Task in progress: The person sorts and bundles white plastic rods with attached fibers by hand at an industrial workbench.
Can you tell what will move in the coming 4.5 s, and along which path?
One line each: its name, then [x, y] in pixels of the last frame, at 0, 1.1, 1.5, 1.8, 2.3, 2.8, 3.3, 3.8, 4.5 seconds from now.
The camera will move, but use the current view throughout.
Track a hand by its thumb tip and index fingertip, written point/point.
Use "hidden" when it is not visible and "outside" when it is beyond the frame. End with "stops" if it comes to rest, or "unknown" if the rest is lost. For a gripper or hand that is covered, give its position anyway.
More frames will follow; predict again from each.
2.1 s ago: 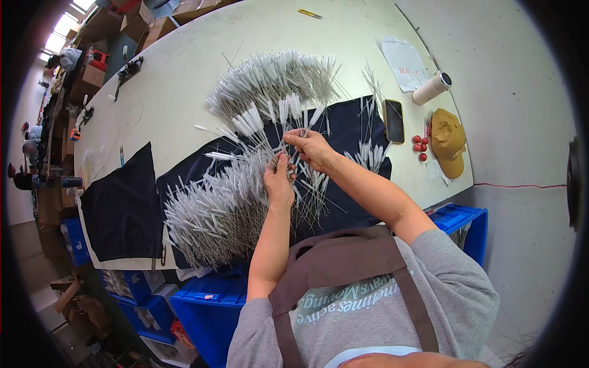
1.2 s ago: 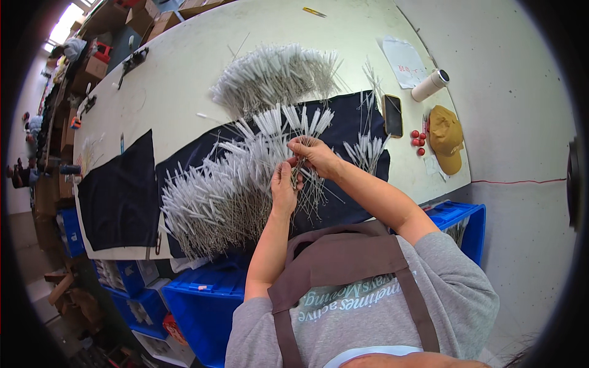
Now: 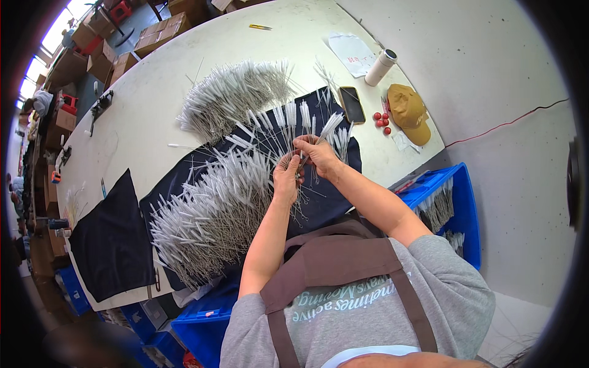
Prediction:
fanned bunch of white wire brushes: [281, 147] [287, 146] [285, 148] [287, 152] [284, 150] [276, 156] stops
small bunch of white wire brushes: [316, 141] [347, 128] [309, 134] [300, 133] [346, 117] [320, 140] [296, 146] stops
left hand: [298, 156]/[299, 154] [298, 151]/[302, 147] [302, 156]/[306, 153] [301, 158]/[303, 159] [289, 159]/[293, 153] [287, 166]/[286, 159] [282, 166]/[288, 161] [279, 167]/[285, 160] [276, 167]/[287, 162]
right hand: [297, 140]/[299, 140] [341, 118]/[335, 127] [296, 132]/[291, 131] [281, 133]/[282, 132] [340, 103]/[337, 110] [307, 138]/[307, 139] [281, 148]/[282, 148] [287, 150]/[289, 148] [284, 148]/[281, 149]

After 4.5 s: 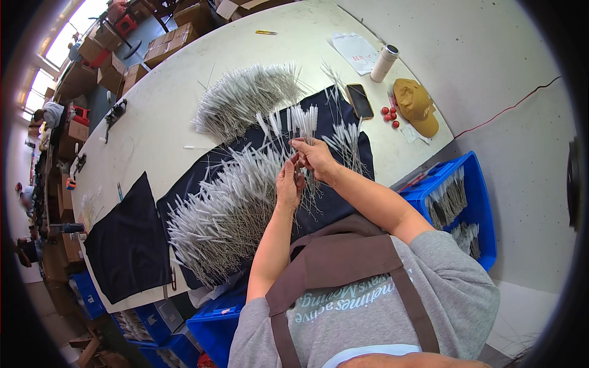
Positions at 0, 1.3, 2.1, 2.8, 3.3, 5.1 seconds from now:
fanned bunch of white wire brushes: [284, 152] [302, 179] hidden hidden hidden hidden
small bunch of white wire brushes: [306, 142] [361, 141] hidden hidden hidden hidden
bundle of white wire brushes: [346, 147] [346, 147] [354, 131] [367, 123] [342, 139] [341, 153]
left hand: [289, 161]/[299, 156] [265, 208]/[257, 203] [287, 197]/[284, 186] [292, 185]/[289, 180] [304, 148]/[298, 140] [243, 169]/[243, 166]
right hand: [296, 141]/[293, 143] [357, 139]/[365, 137] [352, 165]/[361, 145] [369, 151]/[372, 141] [348, 164]/[344, 145] [332, 167]/[330, 166]

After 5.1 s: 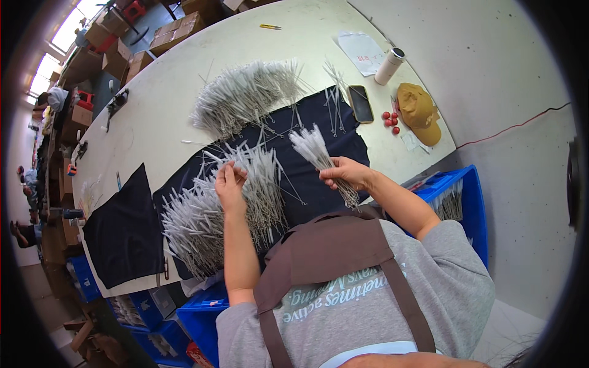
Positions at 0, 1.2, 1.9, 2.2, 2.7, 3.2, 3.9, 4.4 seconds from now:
bundle of white wire brushes: [325, 166] [325, 163] [317, 167] [303, 177] [322, 168] [393, 178] [419, 223] hidden
left hand: [234, 170]/[234, 166] [337, 164]/[338, 153] [313, 201]/[310, 186] [311, 201]/[311, 196] [325, 192]/[319, 181] [387, 208]/[384, 197] [361, 195]/[358, 189] [279, 212]/[278, 195]
right hand: [322, 174]/[320, 171] [319, 160]/[318, 146] [308, 167]/[302, 165] [300, 180]/[298, 173] [330, 170]/[325, 162] [384, 175]/[384, 173] [413, 220]/[427, 209] [433, 168]/[436, 162]

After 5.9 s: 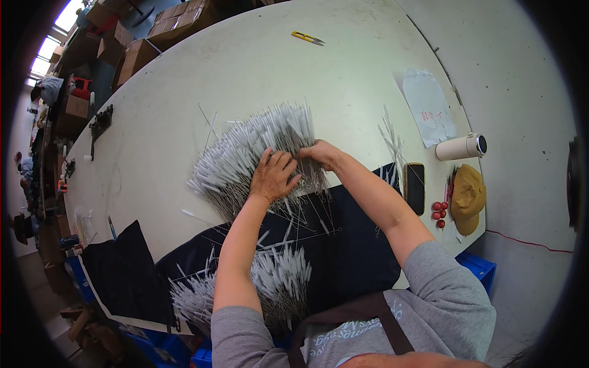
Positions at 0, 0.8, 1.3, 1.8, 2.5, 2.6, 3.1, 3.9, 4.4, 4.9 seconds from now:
thick bundle of white wire brushes: [308, 147] [319, 143] [339, 128] [401, 144] [391, 264] [390, 268] [382, 291] [371, 310] [351, 272] [355, 280]
left hand: [300, 175]/[295, 163] [302, 173]/[301, 157] [304, 169]/[299, 154] [336, 183]/[324, 167] [308, 286]/[318, 270] [285, 296]/[298, 279] [270, 328]/[257, 314] [370, 324]/[384, 308] [361, 281]/[361, 263] [363, 269]/[358, 262]
right hand: [300, 154]/[298, 152] [307, 149]/[307, 150] [337, 138]/[340, 140] [395, 149]/[397, 156] [387, 251]/[383, 259] [387, 257]/[385, 264] [374, 287]/[374, 290] [363, 291]/[356, 307] [347, 265]/[351, 284] [376, 285]/[370, 284]

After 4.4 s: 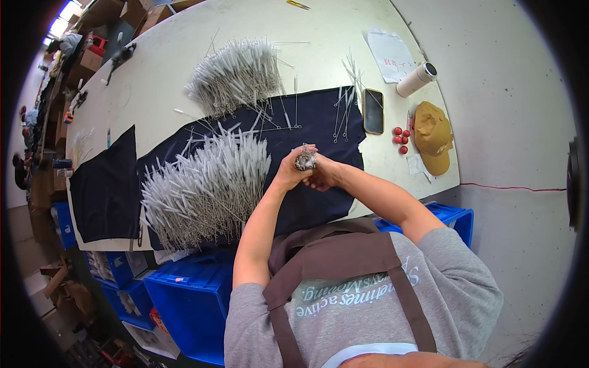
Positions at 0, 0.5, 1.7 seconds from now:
left hand: [314, 172]/[314, 150] [316, 160]/[312, 152] [297, 144]/[292, 138]
right hand: [302, 154]/[305, 177] [320, 151]/[313, 142] [336, 155]/[334, 154]

